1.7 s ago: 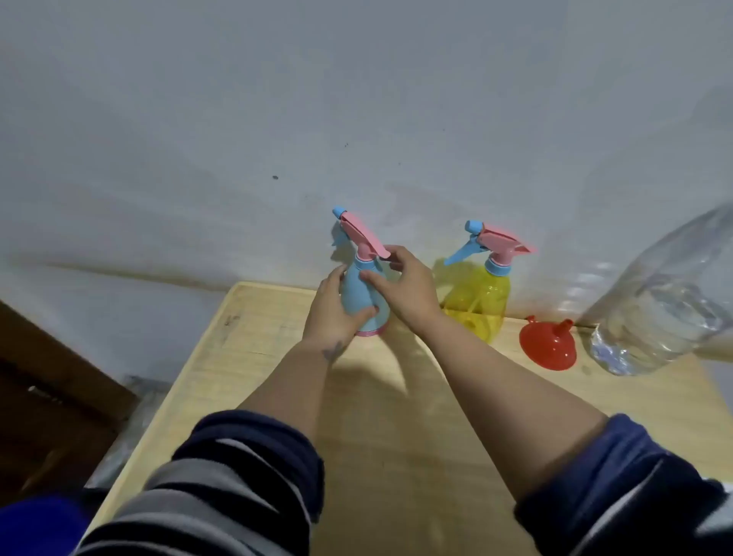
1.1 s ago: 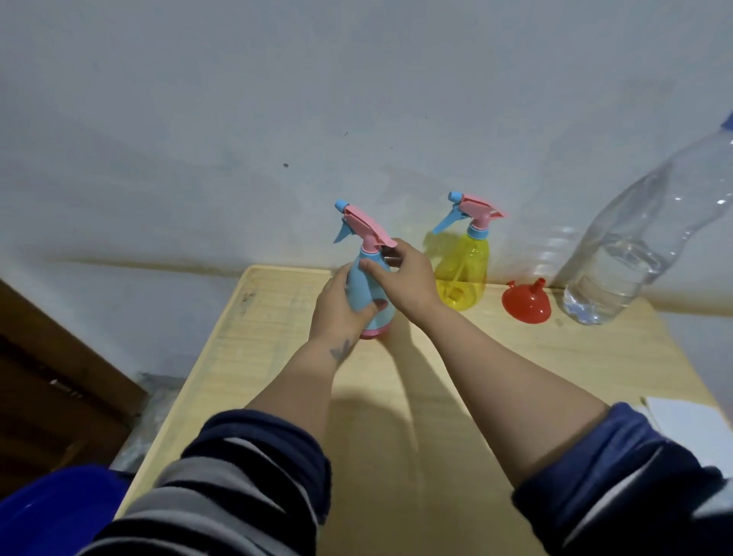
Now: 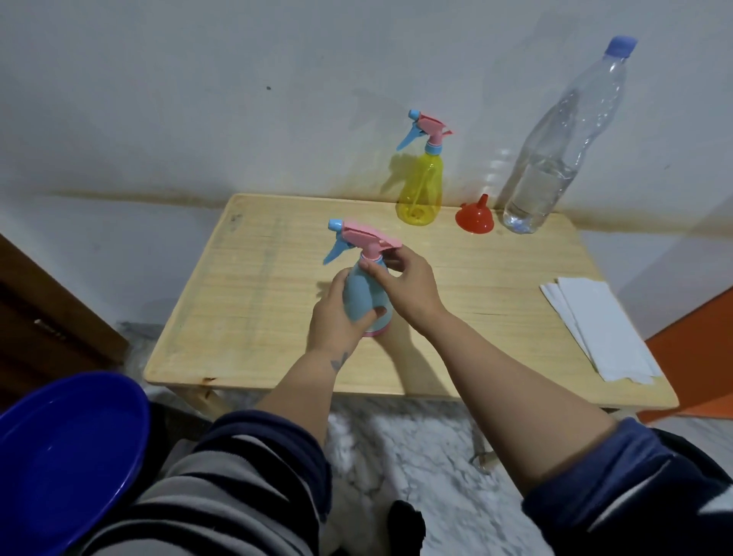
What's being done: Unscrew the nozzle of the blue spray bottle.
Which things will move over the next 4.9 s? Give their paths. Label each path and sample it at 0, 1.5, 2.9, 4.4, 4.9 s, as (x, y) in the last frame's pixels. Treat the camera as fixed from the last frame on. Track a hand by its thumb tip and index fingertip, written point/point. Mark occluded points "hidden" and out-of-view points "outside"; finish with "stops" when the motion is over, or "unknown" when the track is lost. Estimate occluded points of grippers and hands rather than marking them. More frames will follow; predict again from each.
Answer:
pink and blue spray nozzle with tube: (363, 240) (376, 256) (386, 249) (414, 104) (377, 221)
left hand: (386, 306)/(359, 271) (383, 312)/(364, 273) (381, 317)/(365, 281) stops
right hand: (363, 259)/(368, 251) (367, 269)/(371, 258) (382, 286)/(401, 270) (404, 139)/(421, 135) (387, 233)/(393, 226)

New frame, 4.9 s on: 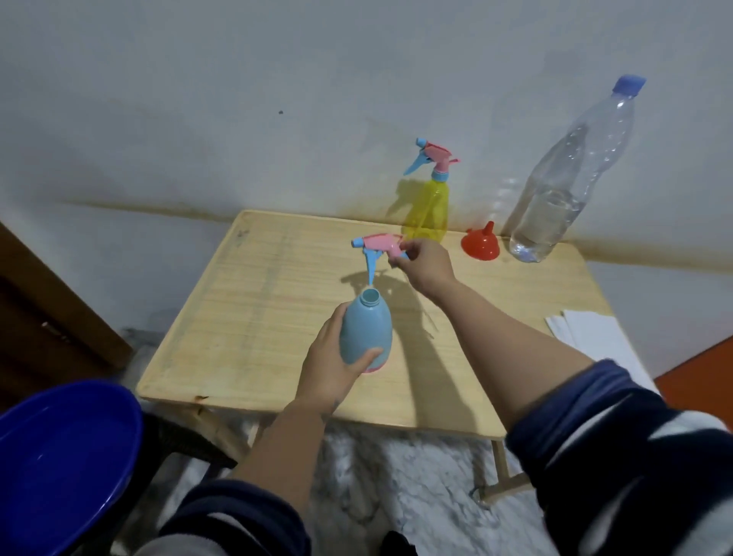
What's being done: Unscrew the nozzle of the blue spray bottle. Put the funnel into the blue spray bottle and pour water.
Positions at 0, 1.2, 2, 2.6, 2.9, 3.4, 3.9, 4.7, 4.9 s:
blue spray bottle body: (368, 329) (368, 328) (405, 308) (410, 307) (414, 305) (394, 311) (368, 320) stops
pink and blue spray nozzle with tube: (380, 245) (353, 287) stops
red plastic funnel: (481, 243) (481, 243) (481, 243) (479, 241) (480, 242) (490, 240) (419, 248) (362, 264) (370, 267)
left hand: (379, 348)/(354, 302) (382, 351)/(354, 301) (430, 324)/(390, 285) (441, 318)/(400, 280) (450, 316)/(401, 280) (419, 333)/(385, 288) (380, 344)/(358, 298) (379, 341)/(350, 296) (362, 341)/(338, 286)
right hand: (389, 257)/(396, 250) (434, 300)/(435, 299) (482, 270)/(483, 263) (469, 254)/(493, 233) (471, 253)/(495, 234) (475, 248)/(508, 219) (408, 239)/(418, 195) (338, 293)/(350, 233) (355, 249)/(369, 230)

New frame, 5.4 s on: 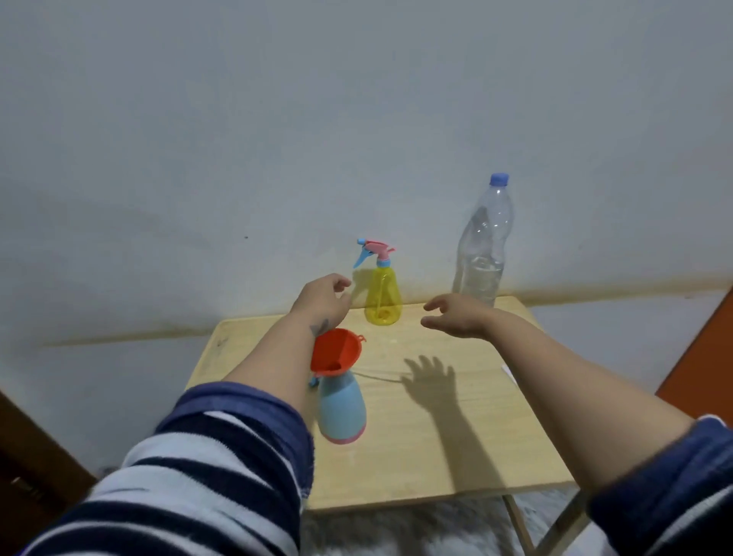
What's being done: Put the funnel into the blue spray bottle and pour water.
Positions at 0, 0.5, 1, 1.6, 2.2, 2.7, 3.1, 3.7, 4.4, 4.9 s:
large clear plastic water bottle: (484, 243) (483, 247) (477, 246) (460, 268) (479, 329) (480, 335) (474, 340) stops
blue bottle cap: (499, 180) (499, 180) (499, 178) (483, 188) (516, 242) (514, 254) (510, 253) (516, 255) (520, 258) (539, 228)
left hand: (347, 293)/(348, 282) (469, 258)/(455, 245) (504, 282)/(467, 258) (489, 305)/(458, 278) (512, 389)/(459, 346) (527, 384)/(448, 336) (518, 374)/(462, 325) (516, 378)/(462, 325) stops
right hand: (420, 321)/(425, 308) (490, 285)/(505, 257) (481, 246)/(513, 210) (465, 268)/(495, 224) (483, 345)/(530, 282) (495, 313)/(528, 268) (483, 242)/(502, 244) (477, 241)/(511, 250) (486, 251)/(530, 258) (523, 240)/(524, 222)

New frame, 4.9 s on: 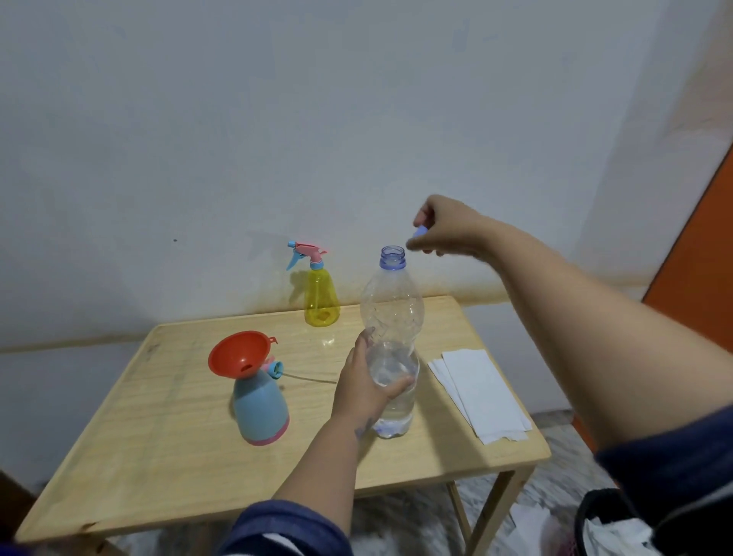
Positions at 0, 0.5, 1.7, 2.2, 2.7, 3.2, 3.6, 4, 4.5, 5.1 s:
large clear plastic water bottle: (392, 340) (392, 337) (388, 339) (358, 360) (370, 380) (377, 383) (381, 383) (382, 378) stops
blue bottle cap: (419, 233) (420, 380) hidden hidden hidden hidden hidden hidden hidden hidden
left hand: (416, 378)/(374, 326) (416, 376)/(372, 326) (355, 406)/(324, 365) (264, 397)/(213, 383) (271, 391)/(245, 375) stops
right hand: (413, 243)/(415, 226) (410, 389)/(410, 377) (363, 352)/(419, 288) (339, 365)/(349, 286) (340, 384)/(320, 309) (339, 390)/(315, 315) (339, 390)/(313, 314) (344, 386)/(314, 313) (344, 382)/(312, 310) (338, 384)/(312, 307)

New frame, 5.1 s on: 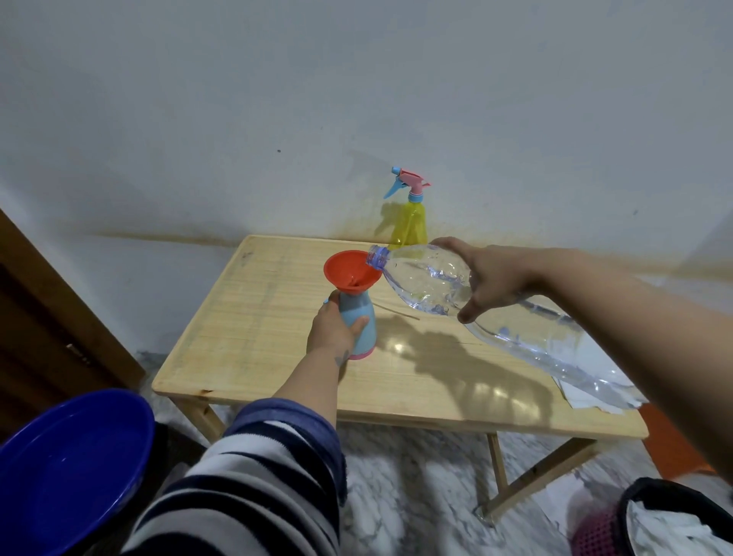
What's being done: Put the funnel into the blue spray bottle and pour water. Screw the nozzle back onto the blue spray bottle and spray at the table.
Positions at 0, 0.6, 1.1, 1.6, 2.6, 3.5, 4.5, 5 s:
blue spray bottle body: (357, 323) (358, 323) (358, 324) (360, 324) (353, 321) (350, 310) (350, 314) (350, 317)
pink and blue spray nozzle with tube: (359, 296) (359, 296) (359, 296) (359, 296) (359, 296) (359, 296) (359, 160) (359, 180)
red plastic funnel: (352, 271) (352, 271) (352, 271) (352, 271) (351, 250) (386, 273) stops
large clear plastic water bottle: (502, 319) (477, 247) (487, 244) (492, 240) stops
right hand: (456, 318)/(433, 236) (452, 250)/(501, 181) (461, 246)/(527, 203) (460, 289)/(530, 241) (331, 271)/(375, 225) (381, 279)/(400, 243) (354, 179)/(354, 180) (349, 202)/(347, 200)

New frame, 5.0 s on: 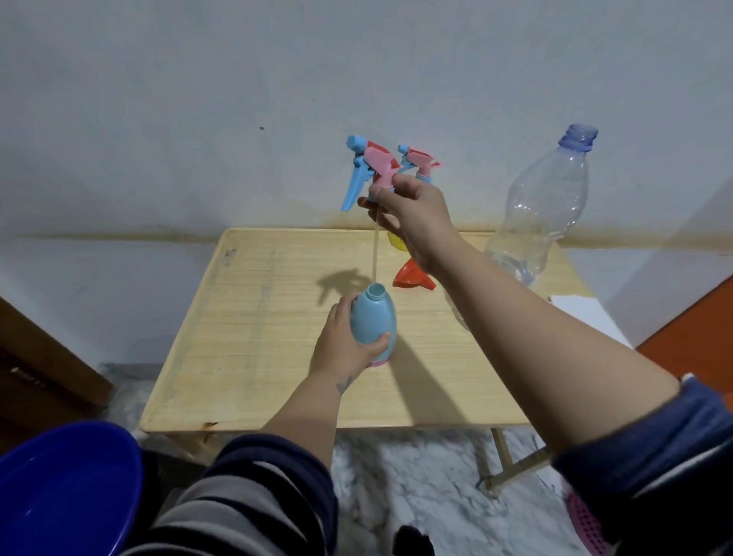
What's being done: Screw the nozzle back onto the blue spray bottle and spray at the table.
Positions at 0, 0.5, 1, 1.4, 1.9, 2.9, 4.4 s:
blue spray bottle body: (374, 323) (373, 327) (371, 324) (371, 327) (372, 326) (369, 325) (384, 337)
pink and blue spray nozzle with tube: (373, 163) (369, 275) (370, 262) (381, 260) (386, 263) (383, 263) (399, 252)
left hand: (389, 334)/(360, 294) (390, 333)/(362, 303) (390, 338)/(362, 297) (388, 339)/(362, 297) (391, 338)/(363, 298) (387, 339)/(360, 300) (408, 349)/(374, 303)
right hand: (374, 192)/(369, 189) (369, 294)/(374, 279) (380, 293)/(379, 284) (367, 292)/(366, 285) (373, 284)/(368, 289) (362, 290)/(381, 283) (377, 257)/(384, 268)

